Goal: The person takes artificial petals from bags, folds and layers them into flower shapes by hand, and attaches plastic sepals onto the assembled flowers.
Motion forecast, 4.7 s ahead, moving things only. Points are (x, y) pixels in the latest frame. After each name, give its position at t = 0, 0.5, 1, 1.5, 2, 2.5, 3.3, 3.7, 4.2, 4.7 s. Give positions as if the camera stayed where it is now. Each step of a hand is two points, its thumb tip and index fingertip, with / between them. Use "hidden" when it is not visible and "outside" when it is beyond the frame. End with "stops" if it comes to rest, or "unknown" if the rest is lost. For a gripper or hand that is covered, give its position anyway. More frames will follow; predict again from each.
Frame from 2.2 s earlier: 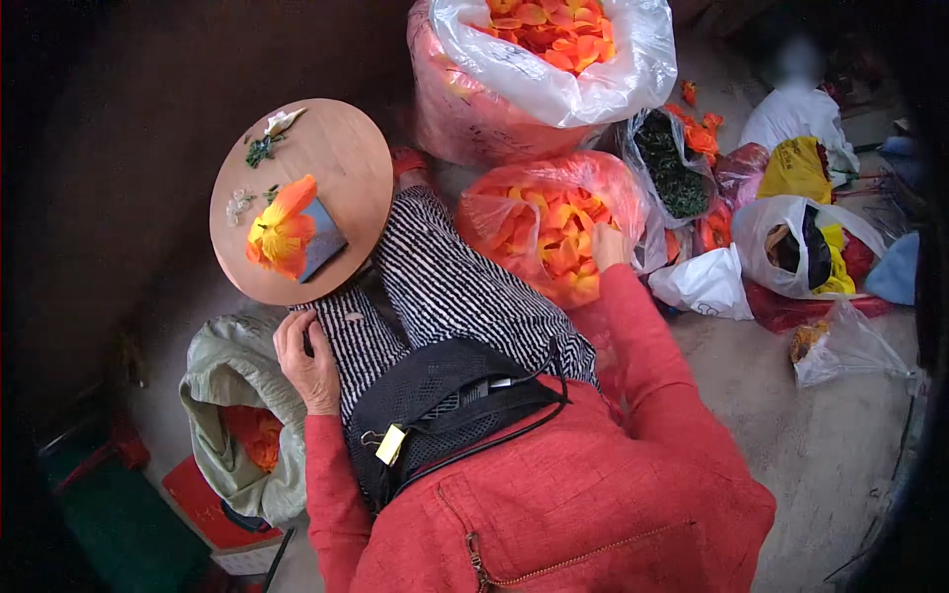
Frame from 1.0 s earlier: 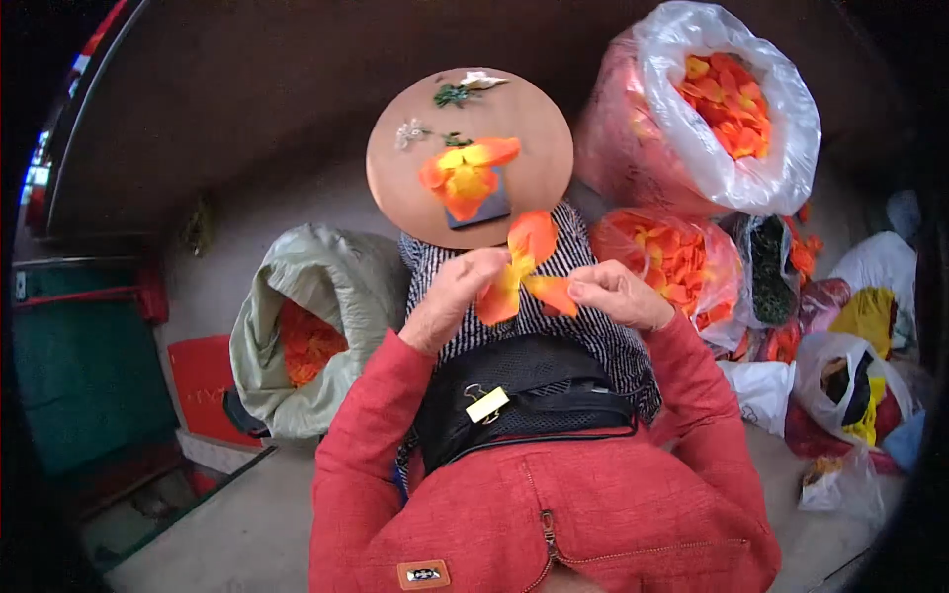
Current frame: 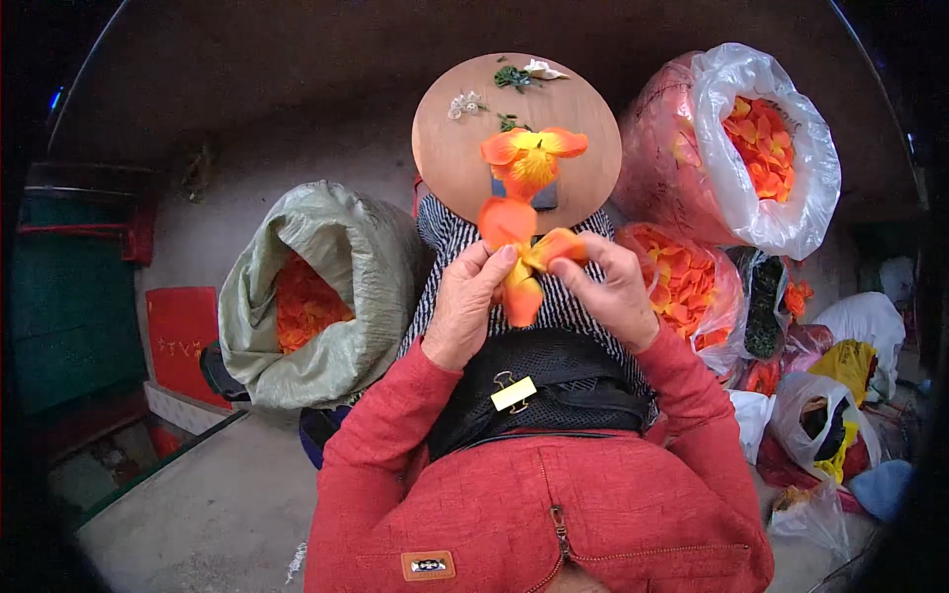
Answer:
orange-yellow three-lobed petal piece: (525, 256) (528, 256) (533, 272) (544, 269) (516, 264) (533, 224) (534, 150) (533, 148) (537, 157) (528, 153)
left hand: (507, 247)/(520, 252) (472, 237)/(515, 254) (509, 279)/(524, 278) (511, 301)/(519, 293) (508, 262)/(522, 259) (521, 234)/(526, 213) (507, 133)/(510, 127) (508, 137)/(511, 131) (483, 158)/(487, 146) (523, 169)/(519, 139)
right hand: (556, 272)/(553, 244) (575, 249)/(555, 239) (568, 279)/(557, 272) (595, 262)/(584, 259) (583, 275)/(570, 261) (579, 232)/(562, 221) (589, 157)/(562, 150) (585, 159)/(561, 154) (586, 185)/(573, 172) (524, 159)/(522, 125)

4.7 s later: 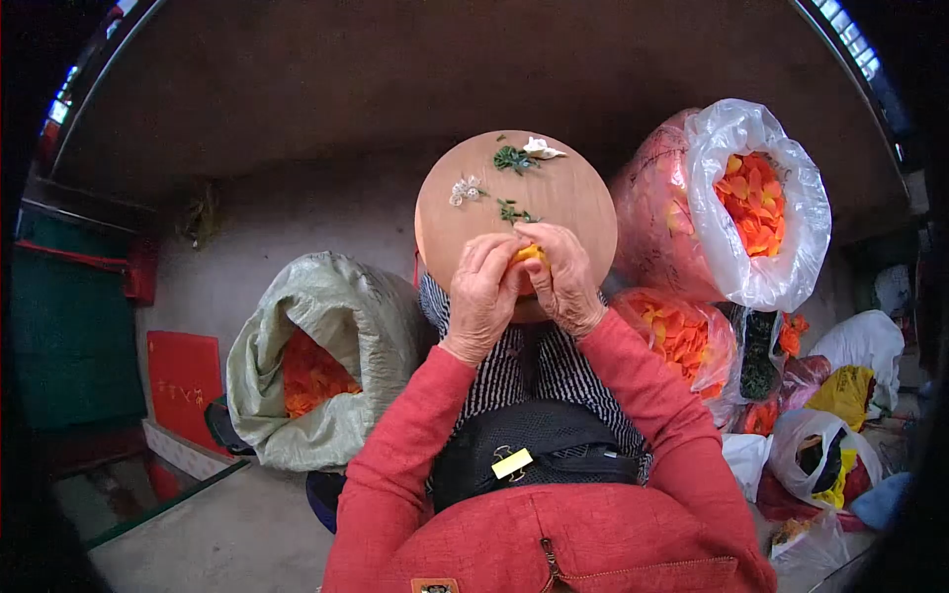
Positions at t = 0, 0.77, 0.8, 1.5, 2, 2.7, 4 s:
left hand: (523, 268)/(519, 239) (511, 295)/(520, 292) (512, 295)/(521, 294) (530, 306)/(532, 297) (533, 308)/(536, 299) (530, 309)/(528, 304) (475, 282)/(491, 281)
right hand: (524, 263)/(522, 225) (590, 240)/(558, 226) (585, 244)/(557, 228) (587, 272)/(572, 280) (571, 297)/(555, 302) (598, 268)/(592, 271) (586, 277)/(582, 267)

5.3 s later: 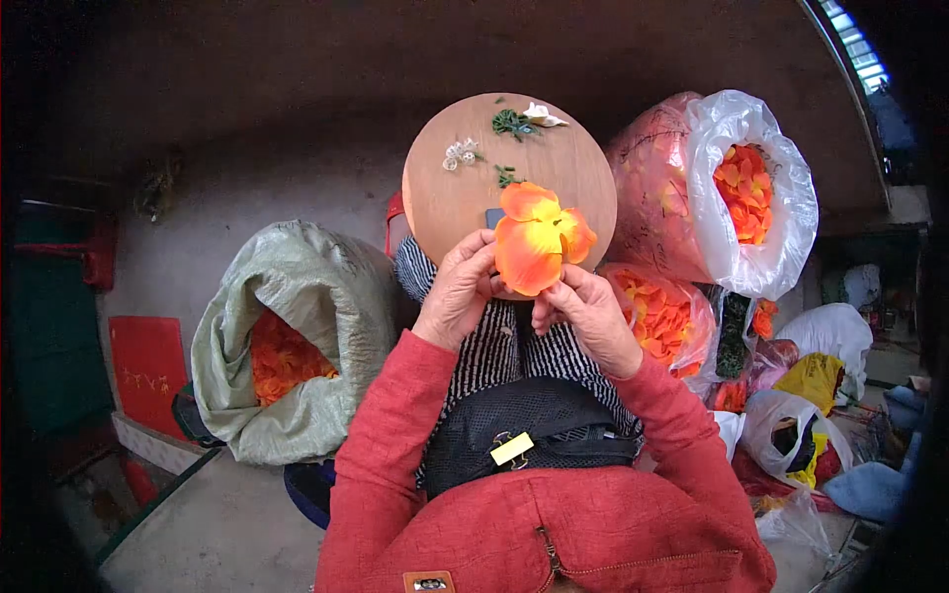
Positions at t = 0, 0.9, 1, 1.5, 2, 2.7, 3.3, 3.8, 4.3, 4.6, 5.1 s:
green plastic sepal: hidden hidden hidden hidden hidden hidden (516, 121) (560, 147) (555, 216) (554, 218) (552, 224)
left hand: (497, 238)/(508, 239) (498, 241)/(508, 240) (494, 240)/(505, 241) (506, 251)/(512, 256) (501, 245)/(511, 242) (491, 229)/(497, 233) (471, 287)/(474, 288) (470, 283)/(478, 284) (472, 284)/(476, 284) (474, 283)/(478, 281) (456, 269)/(457, 267)
right hand: (555, 279)/(535, 288) (581, 267)/(559, 280) (581, 265)/(560, 279) (605, 250)/(595, 264) (583, 254)/(585, 254) (549, 235)/(546, 199) (518, 134)/(521, 126) (577, 141)/(569, 132) (576, 208)/(563, 198) (572, 209)/(558, 199) (584, 221)/(579, 207)

